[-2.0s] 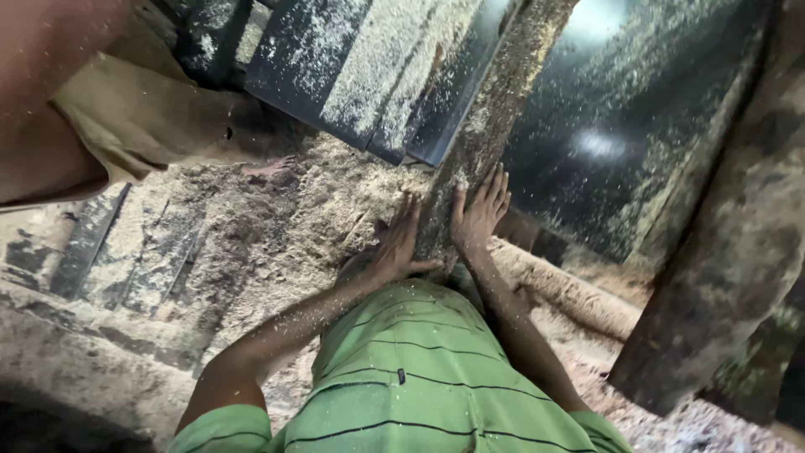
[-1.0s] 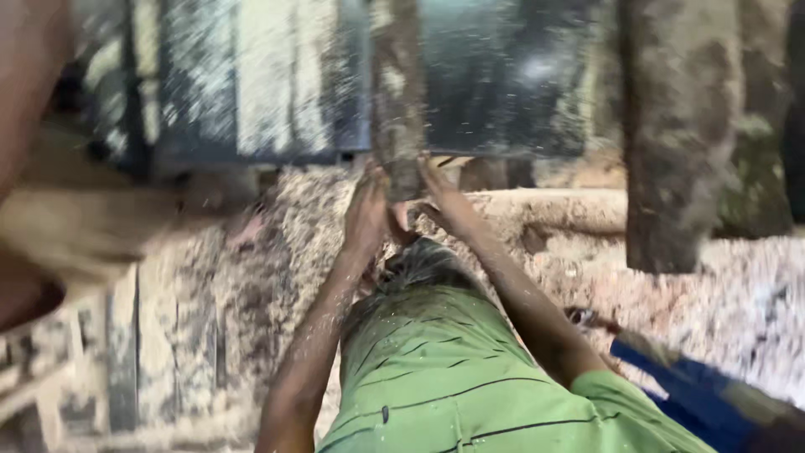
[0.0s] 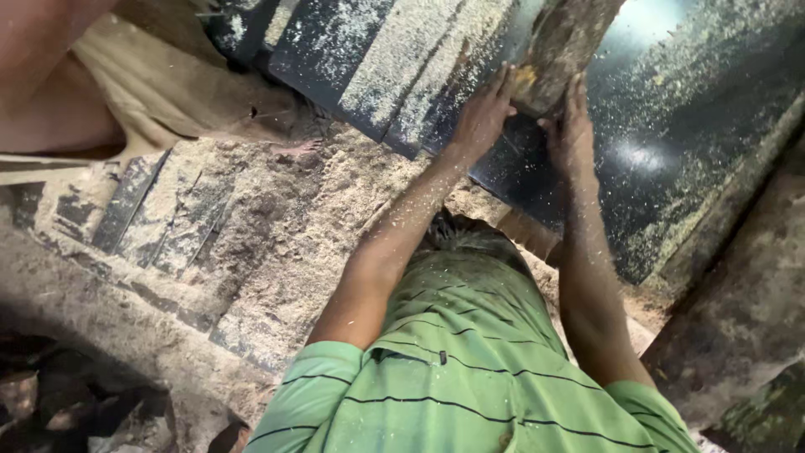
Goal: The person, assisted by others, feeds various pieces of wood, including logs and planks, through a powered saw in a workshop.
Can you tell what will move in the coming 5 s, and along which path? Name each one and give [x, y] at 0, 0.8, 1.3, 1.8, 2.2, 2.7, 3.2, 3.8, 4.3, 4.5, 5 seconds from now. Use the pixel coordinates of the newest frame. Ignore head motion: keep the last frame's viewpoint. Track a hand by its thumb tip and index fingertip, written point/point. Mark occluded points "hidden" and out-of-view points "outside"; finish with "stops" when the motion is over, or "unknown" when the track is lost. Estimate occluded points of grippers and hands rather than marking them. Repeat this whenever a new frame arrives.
narrow dark bark-covered plank: [569, 44] [669, 61] [520, 227] [371, 306] [335, 296] [365, 255] [410, 123] [440, 41] hidden hidden hidden
thick grey-brown log: [748, 308] [748, 308] [748, 308] [748, 308] [748, 308] [748, 308] [748, 308] [748, 308] [748, 308] [748, 308] [629, 376]
left hand: [509, 102]/[515, 60] [329, 279]/[323, 272] [365, 295]/[368, 279] [316, 371]/[326, 343] [285, 380]/[294, 362] [318, 330]/[312, 302] [323, 245]/[345, 217] [372, 110]/[391, 83] [396, 271]/[402, 262] [367, 298]/[371, 286] [498, 393]/[506, 362]
right hand: [541, 120]/[581, 72] [547, 179]/[574, 158] [498, 292]/[527, 270] [315, 400]/[359, 361] [302, 397]/[339, 358] [320, 352]/[359, 314] [366, 207]/[411, 169] [447, 124]/[458, 105] [493, 349]/[504, 339] [538, 396]/[536, 389] [593, 381]/[579, 366]

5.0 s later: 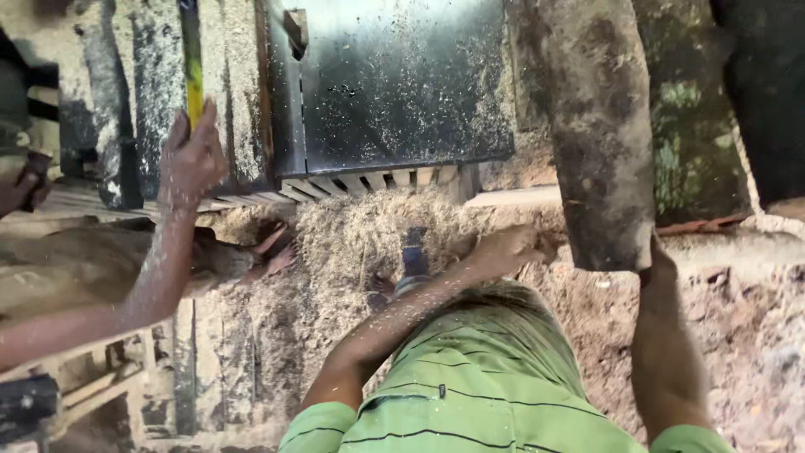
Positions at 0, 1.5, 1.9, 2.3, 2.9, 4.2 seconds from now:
thick grey-brown log: [601, 126] [432, 86] [451, 48] [436, 63] [353, 271] [273, 333]
left hand: [541, 256]/[534, 231] [412, 170]/[451, 172] [418, 166]/[461, 173] [431, 161]/[454, 172] [398, 336]/[405, 317] [368, 348]/[373, 328]
right hand: [638, 195]/[619, 196] [512, 166]/[473, 186] [507, 161]/[470, 180] [517, 152]/[484, 163] [475, 315]/[453, 304] [437, 323]/[419, 312]

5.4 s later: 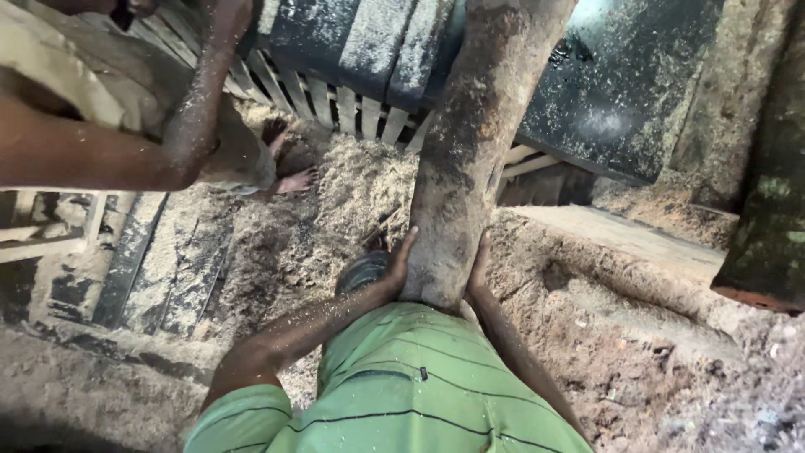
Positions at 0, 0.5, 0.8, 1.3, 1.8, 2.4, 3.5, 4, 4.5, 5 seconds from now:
thick grey-brown log: [475, 138] [496, 113] [509, 94] [523, 80] [537, 56] [545, 30] [529, 4] outside outside [478, 39]
left hand: [412, 234]/[411, 236] [430, 197]/[431, 200] [442, 180]/[440, 184] [458, 151]/[462, 161] [483, 111]/[487, 133] [534, 115]/[483, 74] [497, 82]/[476, 78] [386, 207]/[376, 211] [390, 222]/[374, 219] [379, 155]/[385, 165]
right hand: [489, 239]/[454, 232] [510, 206]/[474, 196] [521, 190]/[486, 179] [533, 164]/[499, 159] [488, 158]/[537, 126] [522, 75]/[553, 57] outside outside [630, 123]/[624, 119] [434, 136]/[485, 117]

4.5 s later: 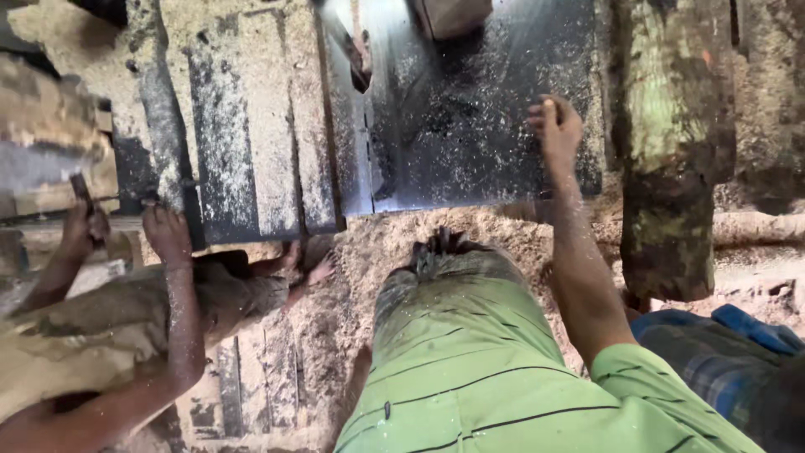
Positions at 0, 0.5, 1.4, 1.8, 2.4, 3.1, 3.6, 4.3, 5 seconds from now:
thick grey-brown log: [453, 15] [337, 136] [496, 205] stops
thin tapered bark-covered slab: hidden [289, 143] [377, 277] [370, 352] [384, 309] [398, 185] [380, 138] [370, 105] [396, 182]
left hand: [381, 304]/[370, 303] [322, 274]/[342, 267] [404, 377]/[417, 374] outside [401, 452]/[409, 449] [419, 313]/[428, 311] [400, 220]/[397, 230] [327, 336]/[340, 346] [354, 400]/[342, 407]
right hand: [550, 103]/[544, 98] [349, 245]/[387, 198] [458, 396]/[479, 367] [376, 442]/[400, 397] [376, 416]/[405, 377] [400, 263]/[420, 225] [377, 169]/[397, 131] [372, 124]/[385, 95] [459, 312]/[465, 297]

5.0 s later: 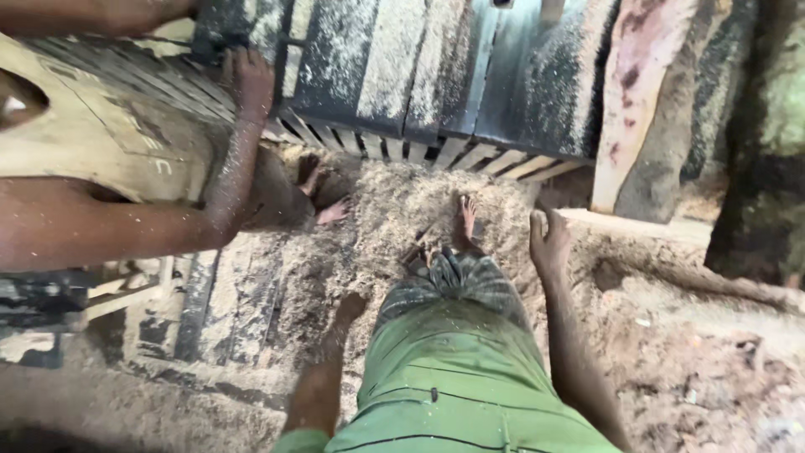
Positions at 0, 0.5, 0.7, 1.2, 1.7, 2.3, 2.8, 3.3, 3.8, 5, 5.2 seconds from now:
thick grey-brown log: [650, 101] [650, 101] [650, 101] [650, 101] [650, 101] [650, 101] [650, 101] [584, 69] [513, 151] [412, 268] [411, 262]
thin tapered bark-covered slab: [505, 74] [512, 143] [476, 173] [415, 218] [439, 128] [435, 37] hidden hidden hidden hidden hidden
left hand: [380, 284]/[361, 292] [484, 214]/[498, 215] [446, 271]/[448, 251] [382, 331]/[393, 335] [414, 201]/[428, 210] [412, 139]/[416, 154] [485, 142]/[478, 153] [599, 162]/[536, 122] [465, 257]/[468, 245] [388, 380]/[390, 355] [389, 366]/[379, 335]
right hand: [533, 212]/[539, 203] [495, 328]/[500, 312] [464, 328]/[473, 307] [393, 288]/[430, 261] [426, 156]/[457, 134] [433, 84]/[447, 63] [607, 140]/[600, 148] [602, 153]/[568, 148] [539, 255]/[522, 263] [432, 352]/[434, 333] [430, 339]/[431, 324]

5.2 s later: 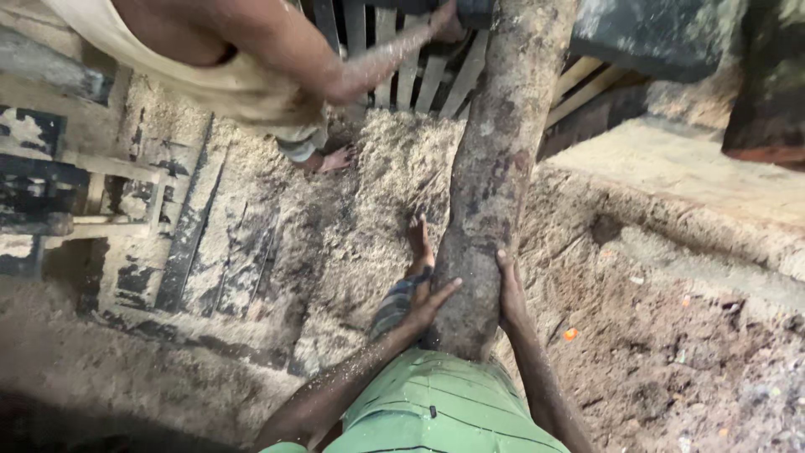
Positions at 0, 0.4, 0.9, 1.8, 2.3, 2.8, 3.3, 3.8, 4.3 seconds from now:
thick grey-brown log: [501, 170] [505, 144] [512, 116] [576, 28] outside outside outside outside outside
left hand: [457, 282]/[436, 260] [460, 264]/[435, 253] [465, 241]/[437, 236] [520, 140]/[499, 147] [535, 93]/[509, 109] [549, 50]/[523, 62] [550, 9]/[536, 9] outside outside
right hand: [504, 255]/[495, 248] [508, 233]/[500, 226] [517, 205]/[508, 204] [576, 97]/[562, 101] [591, 47]/[576, 55] outside/[605, 13] outside outside outside

